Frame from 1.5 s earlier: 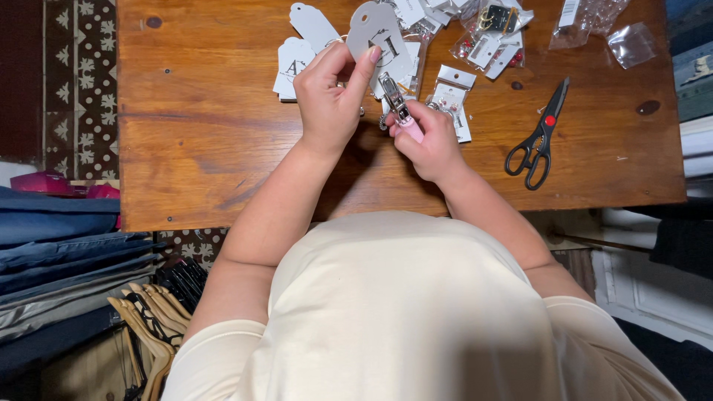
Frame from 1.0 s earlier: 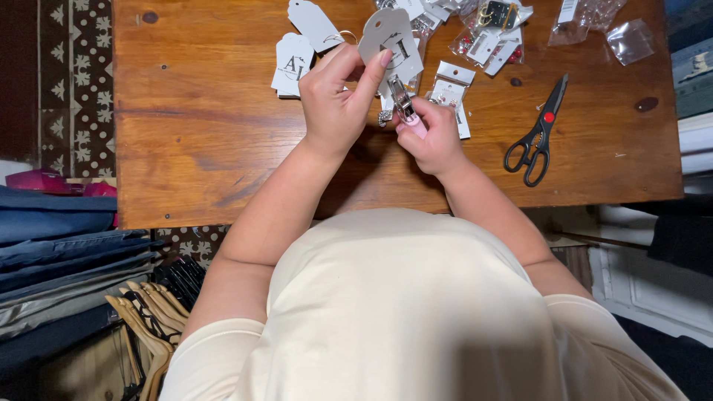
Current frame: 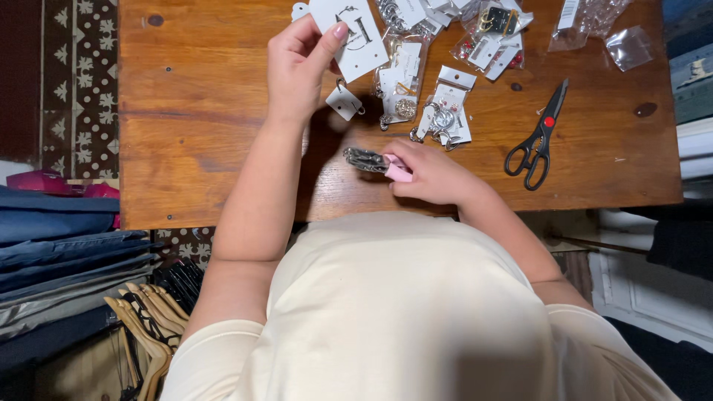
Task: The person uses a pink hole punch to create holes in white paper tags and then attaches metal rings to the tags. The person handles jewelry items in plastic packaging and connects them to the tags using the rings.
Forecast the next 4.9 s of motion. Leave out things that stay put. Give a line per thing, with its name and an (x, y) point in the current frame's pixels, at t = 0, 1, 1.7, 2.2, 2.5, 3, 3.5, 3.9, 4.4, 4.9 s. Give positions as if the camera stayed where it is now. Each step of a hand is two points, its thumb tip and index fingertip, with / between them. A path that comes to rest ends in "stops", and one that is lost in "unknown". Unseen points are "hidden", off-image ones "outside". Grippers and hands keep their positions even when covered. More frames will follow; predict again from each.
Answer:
pink hole punch: (384, 166) (372, 170) stops
white tag with AI logo: (350, 33) (305, 74) (272, 126) (290, 150) (290, 150) (290, 150) (290, 150) (290, 150) (290, 150) (295, 135)
small white earring card: (343, 102) (343, 102) (331, 100) (313, 103) (301, 115) (300, 117) (319, 128) (312, 132) (307, 135) (304, 134)
silver hoop earring: (340, 85) (340, 85) (332, 81) (317, 86) hidden hidden hidden (318, 127) (320, 110) (321, 108)
silver hoop earring: (361, 110) (361, 110) (351, 106) hidden hidden hidden hidden hidden (322, 154) (324, 147)
left hand: (342, 28)/(346, 36) (289, 68)/(300, 84) (267, 121)/(265, 136) (295, 118)/(293, 110) (300, 113)/(305, 104) (299, 107)/(314, 104) (316, 115)/(315, 121) (309, 116)/(305, 120) (306, 108)/(306, 108) (298, 145)/(276, 115)
right hand: (400, 187)/(385, 162) (370, 181)/(371, 157) (346, 95)/(355, 86) (334, 103)/(334, 93) (321, 129)/(326, 84) (317, 122)/(317, 114) (326, 120)/(324, 113) (326, 120)/(322, 122) (323, 114)/(322, 110) (324, 115)/(324, 109)

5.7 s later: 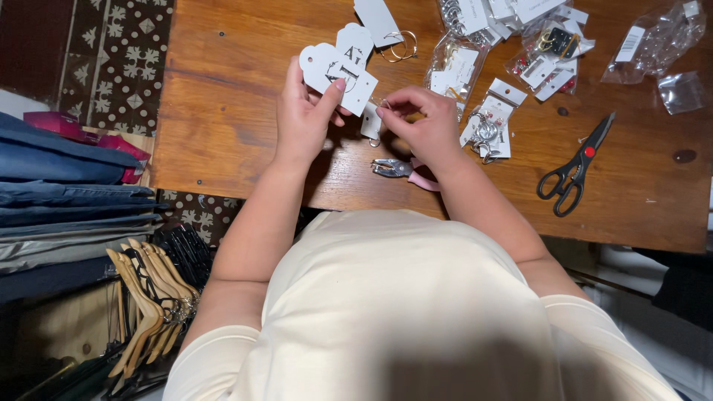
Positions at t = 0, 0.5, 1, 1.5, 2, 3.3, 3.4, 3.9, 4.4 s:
white tag with AI logo: (339, 77) (350, 83) (352, 90) (357, 94) (360, 88) (364, 85) (358, 74) (327, 97) (320, 105)
silver hoop earring: (382, 104) (389, 99) (390, 99) (393, 103) (393, 107) (395, 108) (390, 102) (349, 122) (347, 114)
left hand: (342, 80)/(328, 64) (352, 86)/(342, 71) (355, 90)/(345, 76) (360, 95)/(349, 87) (363, 88)/(354, 56) (369, 82)/(362, 57) (362, 75)/(348, 36) (328, 99)/(324, 80) (313, 94)/(295, 67)
right hand: (380, 110)/(385, 109) (383, 103)/(389, 103) (391, 102)/(392, 99) (395, 109)/(403, 109) (392, 116)/(398, 116) (393, 115)/(405, 116) (393, 112)/(398, 103) (374, 137)/(374, 112) (381, 116)/(381, 111)

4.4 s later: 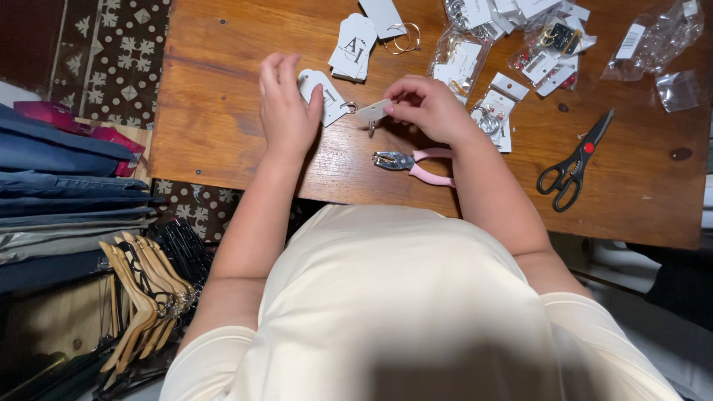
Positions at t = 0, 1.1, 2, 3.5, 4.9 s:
white tag with AI logo: (323, 97) (316, 89) (316, 89) (361, 67) (369, 64)
small white earring card: (373, 111) (386, 80) (387, 88) (393, 89) (393, 89)
silver hoop earring: (350, 107) hidden hidden (382, 100) (402, 86)
silver hoop earring: (372, 127) (382, 110) (387, 104) (376, 119) (399, 106)
left hand: (316, 86)/(298, 58) (378, 94)/(375, 95) (377, 87)/(373, 90) (357, 72)/(352, 62) (367, 77)/(362, 69)
right hand: (385, 109)/(384, 104) (383, 102)/(382, 104) (394, 110)/(398, 108) (378, 137)/(373, 116) (404, 101)/(407, 103)

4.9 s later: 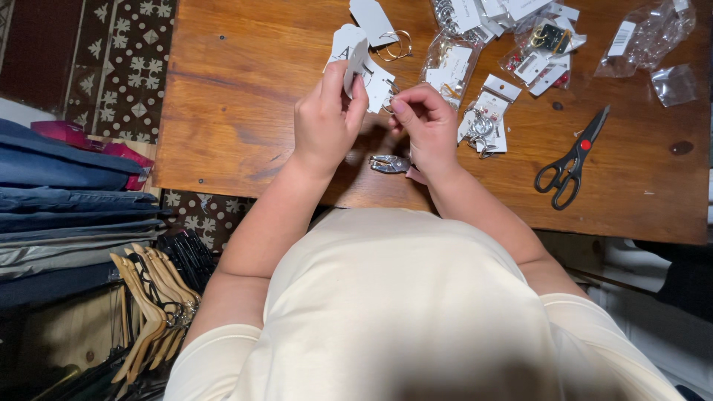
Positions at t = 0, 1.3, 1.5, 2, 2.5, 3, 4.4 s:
white tag with AI logo: (356, 67) (367, 72) (366, 72) (370, 75) (376, 78) (377, 77) outside
silver hoop earring: (390, 87) (395, 89) (396, 88) (403, 92) (410, 98) (409, 104) outside
silver hoop earring: (389, 107) (385, 108) (383, 105) (389, 107) (391, 110) (390, 112) outside
left hand: (356, 80)/(351, 73) (366, 80)/(351, 81) (366, 80)/(354, 79) (367, 80)/(359, 63) (373, 84)/(366, 70) (375, 82)/(368, 74) outside
right hand: (394, 102)/(397, 104) (386, 109)/(390, 109) (386, 110)/(389, 110) (393, 106)/(400, 106) (389, 113)/(396, 117) (389, 119)/(395, 116) outside

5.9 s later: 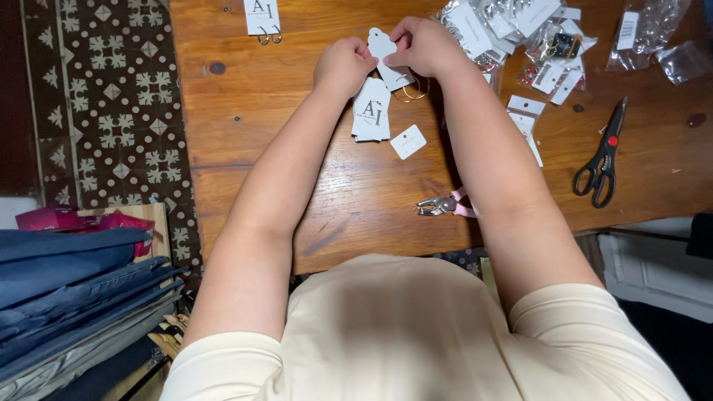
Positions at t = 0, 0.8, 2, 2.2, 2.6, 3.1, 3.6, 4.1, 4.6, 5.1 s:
pink hole punch: (451, 205) (451, 205) (451, 205) (451, 205) (451, 205) (444, 201) (429, 174) (422, 162) (403, 173) (403, 166)
white tag with AI logo: (371, 109) (371, 109) (371, 109) (371, 109) (364, 103) (361, 109) (385, 127) (362, 128) (378, 112) (334, 93)
white tag with gold hoops: (390, 60) (231, 15) (211, 4) (224, 36) stops
left hand: (374, 61)/(367, 65) (205, 8)/(208, 5) (197, 13)/(192, 3) (261, 49)/(259, 42) (368, 124)/(342, 116) (350, 130)/(349, 137) (391, 159)/(383, 153) (379, 156)/(371, 143) (386, 137)/(390, 127) (351, 123)/(343, 108)
right hand: (387, 62)/(392, 44) (253, 30)/(256, 26) outside (384, 39)/(398, 48) (460, 182)/(461, 159) (467, 223)/(462, 191) (442, 209)/(415, 189) (412, 198)/(431, 163) (395, 193)/(400, 175) (407, 209)/(391, 184)

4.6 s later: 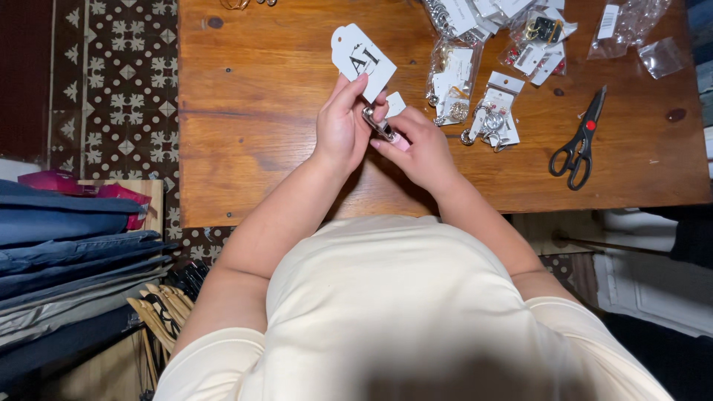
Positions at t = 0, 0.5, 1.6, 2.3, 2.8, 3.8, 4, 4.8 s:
pink hole punch: (385, 129) (386, 122) (393, 126) (390, 129) (388, 131) (393, 120) (398, 114) (387, 120)
white tag with AI logo: (363, 61) (320, 34) (340, 78) (336, 75) (324, 68) (349, 80) (327, 62) (326, 60)
left hand: (365, 77)/(371, 71) (332, 56)/(326, 44) (350, 95)/(344, 104) (349, 100)/(338, 109) (341, 94)/(331, 101) (358, 100)/(353, 103) (341, 86)/(335, 93) (340, 83)/(335, 89)
right hand: (375, 144)/(381, 127) (385, 161)/(372, 136) (388, 166)/(378, 131) (398, 153)/(369, 138) (401, 146)/(365, 143) (385, 143)/(382, 131) (399, 142)/(389, 117) (385, 139)/(375, 126)

